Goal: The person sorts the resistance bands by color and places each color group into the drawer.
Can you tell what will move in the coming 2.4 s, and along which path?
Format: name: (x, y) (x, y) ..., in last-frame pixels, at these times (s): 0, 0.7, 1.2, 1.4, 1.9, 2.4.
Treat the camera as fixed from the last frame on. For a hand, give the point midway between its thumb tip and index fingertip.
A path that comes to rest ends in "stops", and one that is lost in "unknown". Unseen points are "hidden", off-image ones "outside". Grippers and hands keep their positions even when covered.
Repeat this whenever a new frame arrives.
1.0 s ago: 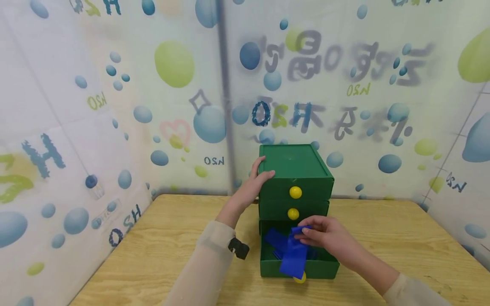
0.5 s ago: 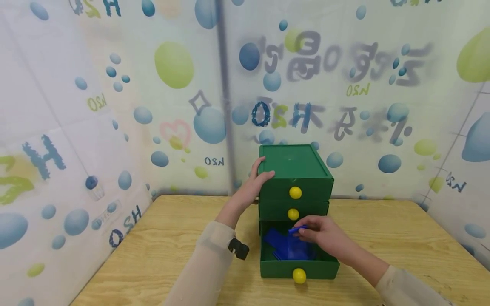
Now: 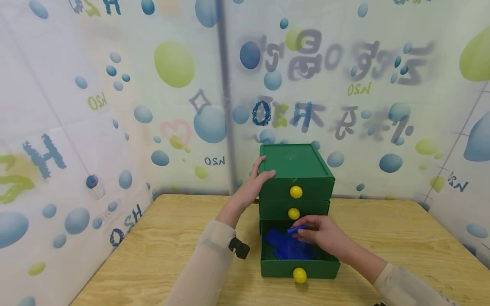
right hand: (291, 231) (292, 230) (295, 226) (296, 232) (292, 284) (289, 277)

